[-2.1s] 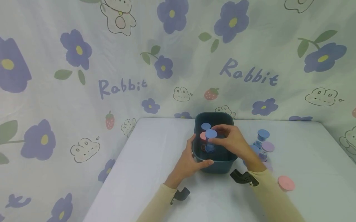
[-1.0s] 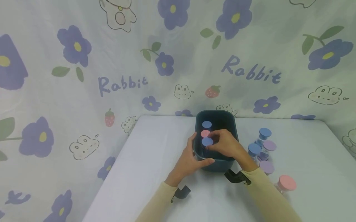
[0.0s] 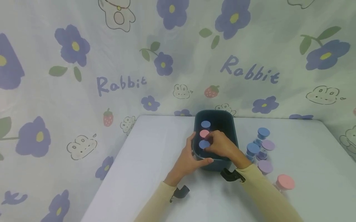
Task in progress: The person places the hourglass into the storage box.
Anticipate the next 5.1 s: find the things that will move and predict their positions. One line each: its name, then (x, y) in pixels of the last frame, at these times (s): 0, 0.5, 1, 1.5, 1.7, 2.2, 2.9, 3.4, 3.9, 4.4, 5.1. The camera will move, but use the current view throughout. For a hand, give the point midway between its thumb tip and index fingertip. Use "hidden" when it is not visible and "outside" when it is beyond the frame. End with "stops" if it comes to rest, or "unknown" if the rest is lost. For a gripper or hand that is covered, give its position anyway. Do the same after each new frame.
pink hourglass: (283, 185) (283, 185) (283, 185) (283, 185) (283, 185) (283, 185) (283, 185) (282, 187) (282, 187) (287, 180) (287, 158)
right hand: (199, 146) (198, 147) (204, 142) (232, 137) (248, 140) (273, 155) (277, 177) (277, 184) (279, 184) (284, 175) (285, 152)

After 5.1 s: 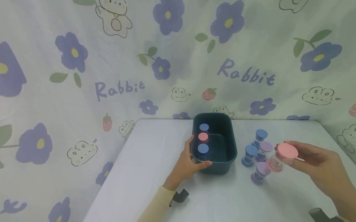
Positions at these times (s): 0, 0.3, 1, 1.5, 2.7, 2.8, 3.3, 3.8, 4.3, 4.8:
pink hourglass: (281, 157) (273, 147) (245, 120) (228, 116) (214, 123) (214, 124) (213, 129) (213, 131) stops
right hand: (282, 153) (273, 141) (243, 112) (225, 107) (209, 117) (208, 118) (208, 123) (207, 127) stops

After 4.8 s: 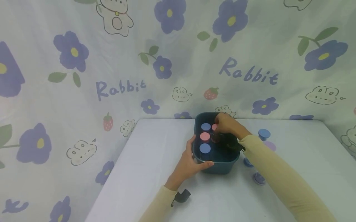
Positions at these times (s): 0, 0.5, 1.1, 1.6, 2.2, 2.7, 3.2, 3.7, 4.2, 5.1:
purple hourglass: (270, 147) (270, 147) (270, 147) (270, 147) (270, 147) (270, 149) (270, 149) (271, 146) (272, 138) (262, 125)
right hand: (209, 128) (218, 113) (257, 118) (265, 133) (262, 145) (263, 149) (263, 148) (265, 144) (268, 136) (260, 119)

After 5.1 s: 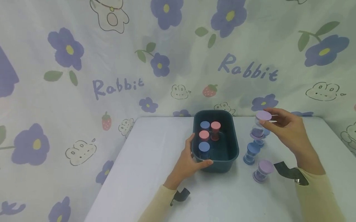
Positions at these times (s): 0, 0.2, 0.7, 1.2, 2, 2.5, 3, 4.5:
purple hourglass: (260, 125) (253, 122) (233, 120) (223, 123) (217, 129) (215, 134) (215, 137) (215, 141)
right hand: (259, 116) (251, 113) (228, 110) (217, 115) (210, 122) (208, 129) (209, 132) (209, 138)

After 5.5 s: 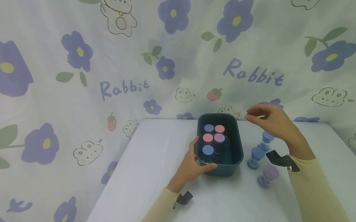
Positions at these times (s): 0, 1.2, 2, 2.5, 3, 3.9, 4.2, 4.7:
blue hourglass: (266, 141) (266, 141) (268, 140) (269, 141) (272, 138) (271, 134) (267, 136) (258, 137)
right hand: (242, 116) (271, 130) (265, 136) (264, 136) (267, 132) (268, 127) (264, 127) (255, 129)

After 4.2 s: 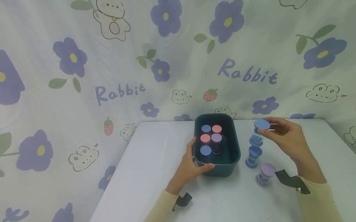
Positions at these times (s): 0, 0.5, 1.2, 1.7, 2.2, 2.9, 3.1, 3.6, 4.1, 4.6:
blue hourglass: (259, 133) (251, 134) (240, 137) (235, 139) (230, 141) (226, 143) (226, 143) (226, 143) (221, 144) (219, 147)
right hand: (259, 126) (250, 128) (238, 129) (233, 131) (226, 133) (221, 136) (221, 136) (221, 137) (217, 140) (214, 143)

